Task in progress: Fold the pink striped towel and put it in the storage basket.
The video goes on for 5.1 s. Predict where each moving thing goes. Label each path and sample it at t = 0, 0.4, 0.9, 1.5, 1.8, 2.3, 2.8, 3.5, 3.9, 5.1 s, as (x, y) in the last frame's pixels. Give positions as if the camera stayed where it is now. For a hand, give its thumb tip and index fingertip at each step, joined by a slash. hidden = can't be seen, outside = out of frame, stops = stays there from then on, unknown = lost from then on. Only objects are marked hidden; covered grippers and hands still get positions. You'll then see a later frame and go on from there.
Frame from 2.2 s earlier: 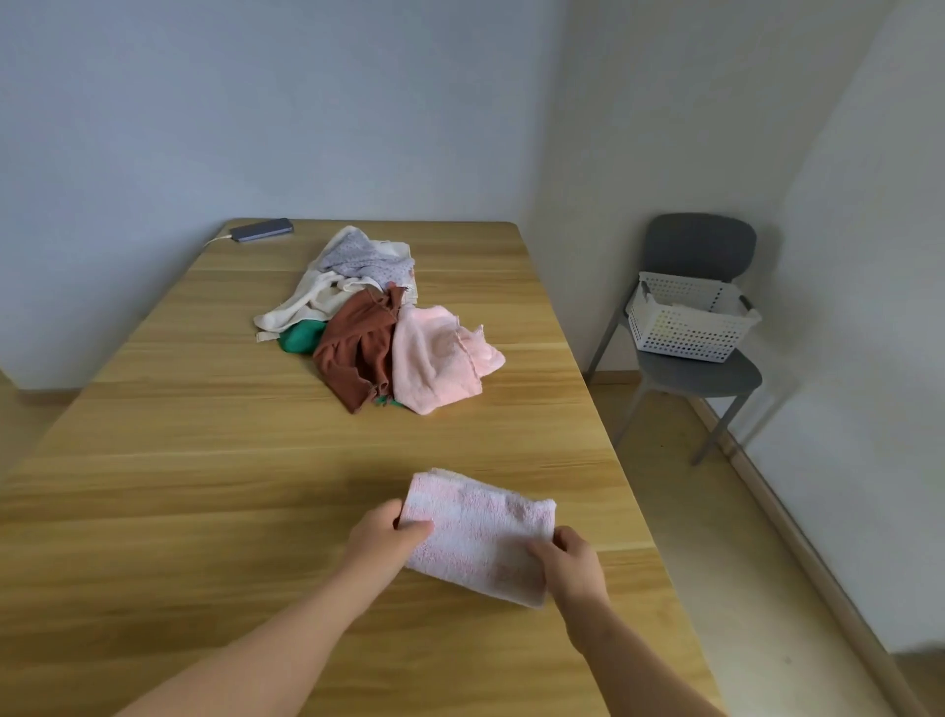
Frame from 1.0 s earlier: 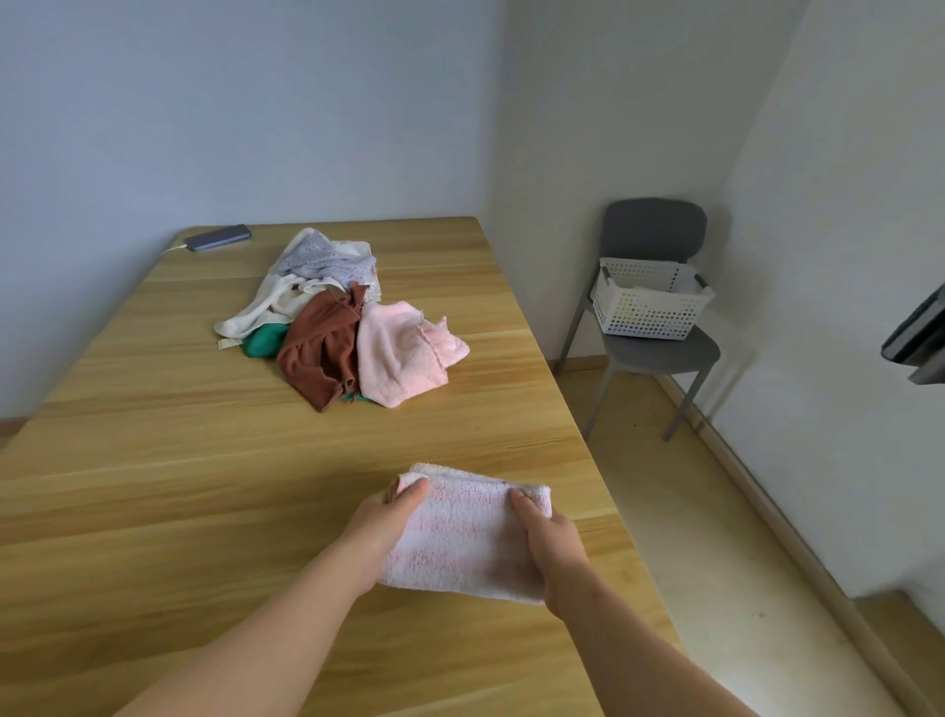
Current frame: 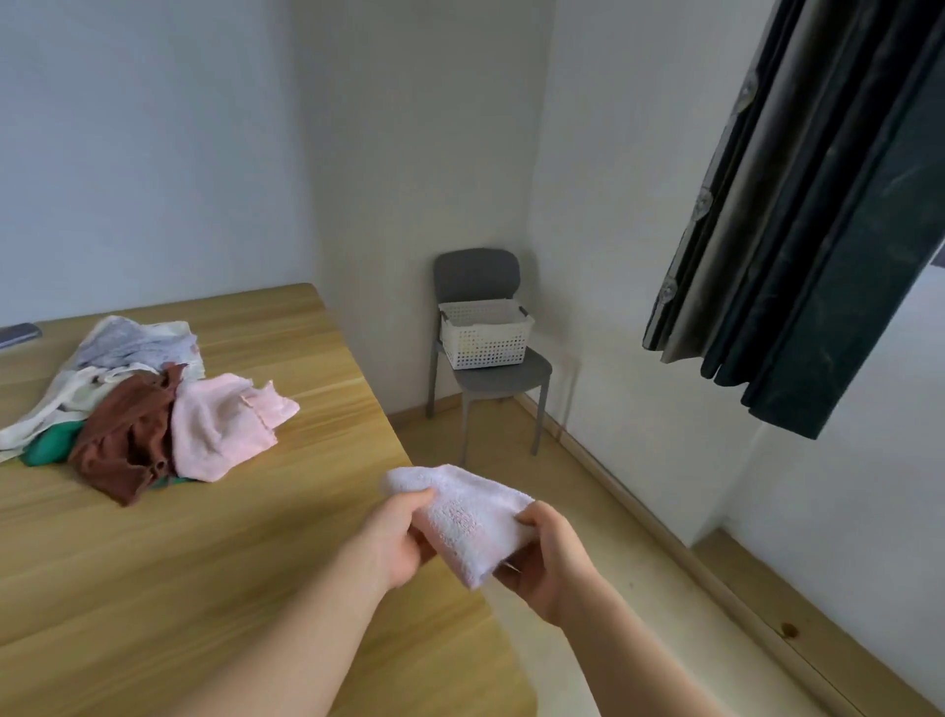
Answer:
pink and white striped towel: (467, 520) (620, 425) (590, 348) (534, 286) (514, 276) (474, 298) (467, 320) stops
left hand: (439, 491)/(439, 493) (586, 408)/(577, 421) (578, 346)/(564, 355) (524, 294)/(516, 294) (507, 276)/(491, 279) (461, 304)/(463, 298) (463, 326)/(455, 325) (476, 334)/(472, 333) (478, 334)/(477, 335) (526, 340)/(532, 336)
right hand: (514, 524)/(498, 515) (648, 433)/(640, 436) (605, 352)/(602, 352) (545, 298)/(545, 292) (524, 286)/(520, 283) (485, 312)/(481, 310) (477, 335)/(473, 339) (483, 337)/(482, 334) (489, 324)/(487, 326) (544, 347)/(543, 345)

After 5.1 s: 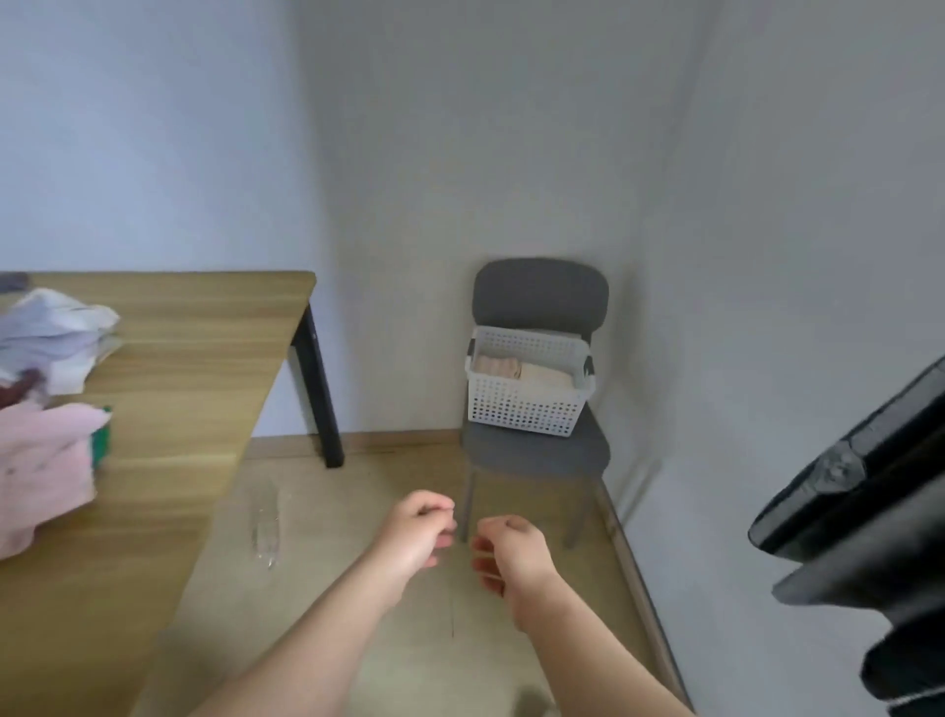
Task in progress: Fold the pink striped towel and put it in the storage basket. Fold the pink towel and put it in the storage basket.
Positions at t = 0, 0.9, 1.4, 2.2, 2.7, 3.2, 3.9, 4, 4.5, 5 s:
plain pink towel with scalloped edge: (41, 470) (41, 470) (41, 470) outside outside outside outside outside outside outside
left hand: (446, 510)/(457, 508) outside outside outside outside outside outside outside outside outside
right hand: (482, 531)/(475, 531) outside outside outside outside outside outside outside outside outside

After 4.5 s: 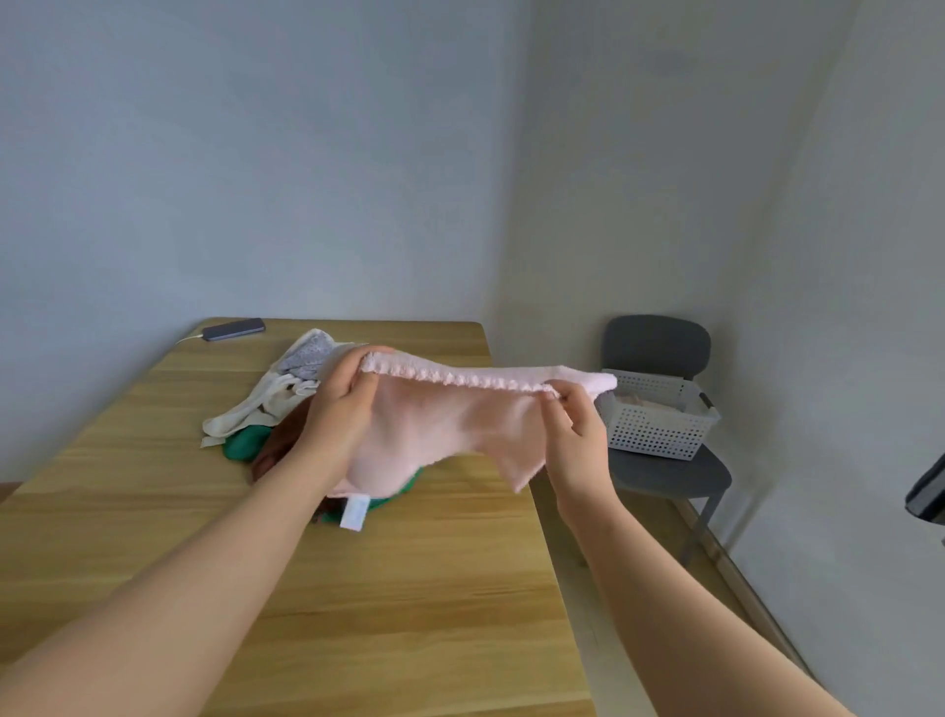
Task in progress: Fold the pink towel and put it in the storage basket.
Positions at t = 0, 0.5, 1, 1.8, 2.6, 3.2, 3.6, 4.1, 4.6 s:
plain pink towel with scalloped edge: (450, 420) (440, 564) (439, 608) (441, 645) (437, 587) (432, 622) (421, 684) (417, 691) (412, 689)
left hand: (369, 368)/(395, 348) (362, 622)/(375, 629) (307, 703)/(342, 701) (367, 685)/(360, 669) (353, 510)/(359, 501) (372, 651)/(389, 622) (294, 643)/(297, 617) (289, 621)/(303, 591) (297, 634)/(305, 604)
right hand: (544, 392)/(532, 381) (536, 626)/(520, 633) (523, 715)/outside (561, 663)/(560, 685) (549, 525)/(544, 512) (487, 665)/(468, 658) (509, 665)/(503, 653) (516, 676)/(503, 648) (531, 617)/(516, 609)

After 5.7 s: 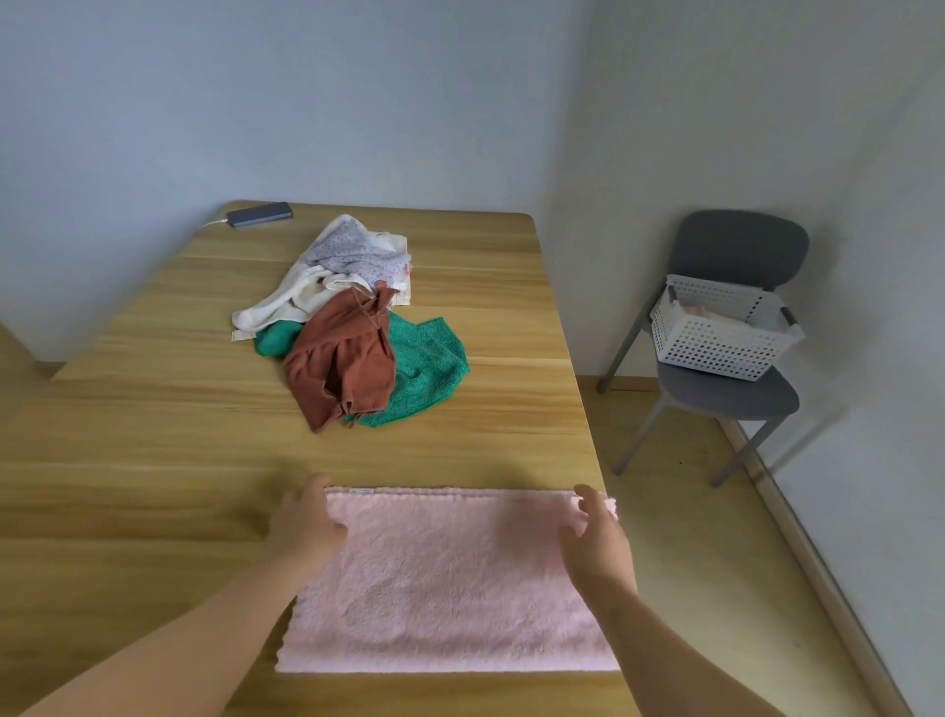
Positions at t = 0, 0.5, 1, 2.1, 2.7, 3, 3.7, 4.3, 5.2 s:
plain pink towel with scalloped edge: (450, 579) (462, 583) (424, 570) (487, 571) (493, 577) (489, 573) (501, 505) (539, 459) (509, 532)
left hand: (338, 524)/(321, 477) (356, 573)/(330, 561) (292, 493)/(292, 451) (455, 645)/(467, 594) (435, 616)/(452, 602) (442, 670)/(453, 610) (427, 421)/(456, 411) (483, 376)/(485, 380) (463, 440)/(456, 423)
right hand: (572, 526)/(576, 482) (620, 617)/(632, 585) (555, 600)/(555, 554) (549, 619)/(554, 612) (578, 637)/(580, 632) (515, 656)/(513, 618) (574, 459)/(566, 443) (611, 385)/(620, 378) (587, 466)/(590, 452)

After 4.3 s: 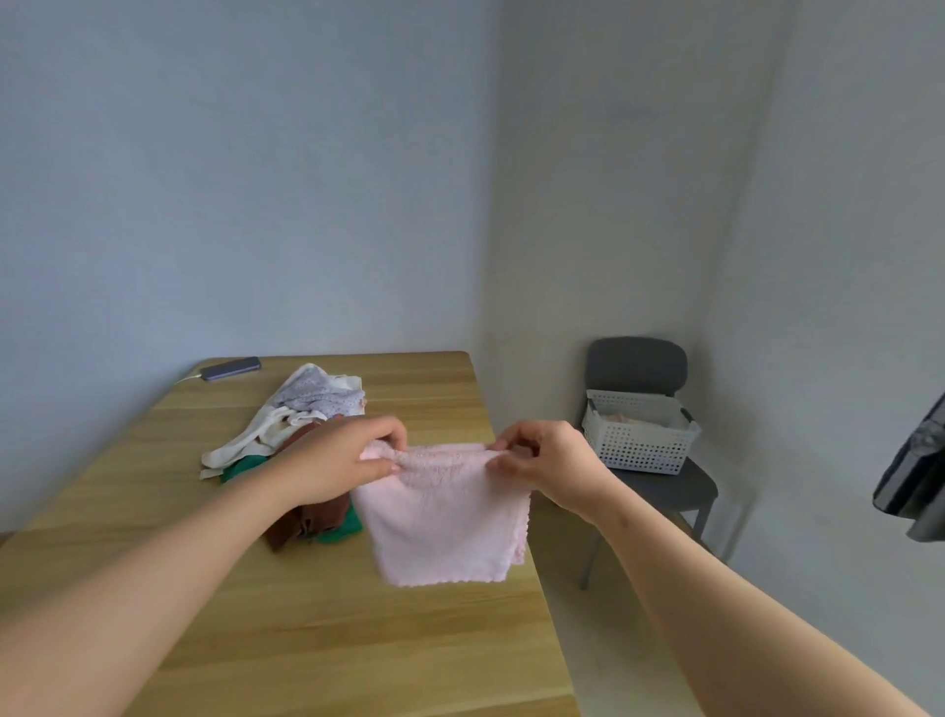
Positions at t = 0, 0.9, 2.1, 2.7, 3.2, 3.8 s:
plain pink towel with scalloped edge: (444, 513) (434, 583) (446, 643) (448, 635) (447, 638) (446, 657)
left hand: (405, 461)/(403, 460) (397, 515)/(391, 501) (399, 660)/(403, 646) (397, 618)/(372, 596) (439, 639)/(434, 625) (415, 642)/(422, 623)
right hand: (488, 458)/(491, 452) (486, 522)/(491, 515) (481, 623)/(491, 619) (503, 622)/(511, 625) (456, 622)/(463, 591) (472, 661)/(468, 622)

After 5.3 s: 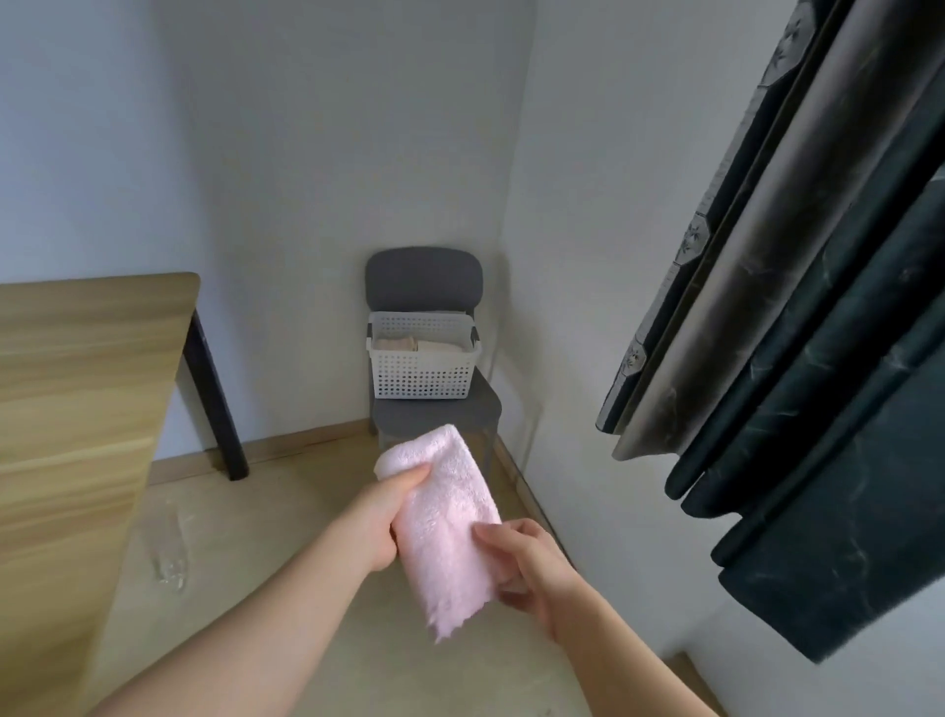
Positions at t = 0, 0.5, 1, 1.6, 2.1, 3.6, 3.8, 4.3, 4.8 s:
plain pink towel with scalloped edge: (444, 529) (451, 341) (450, 304) (451, 326) (455, 354) (453, 343) stops
left hand: (439, 460)/(429, 485) (446, 314)/(446, 329) (444, 291)/(442, 282) (449, 325)/(445, 314) (447, 353)/(448, 345) (457, 313)/(461, 311) (439, 332)/(444, 329) (301, 444)/(312, 435) outside
right hand: (469, 532)/(488, 540) (454, 326)/(451, 327) (456, 292)/(457, 299) (479, 320)/(475, 317) (481, 331)/(477, 327) (476, 321)/(471, 319) (458, 346)/(457, 345) (351, 445)/(345, 446) outside

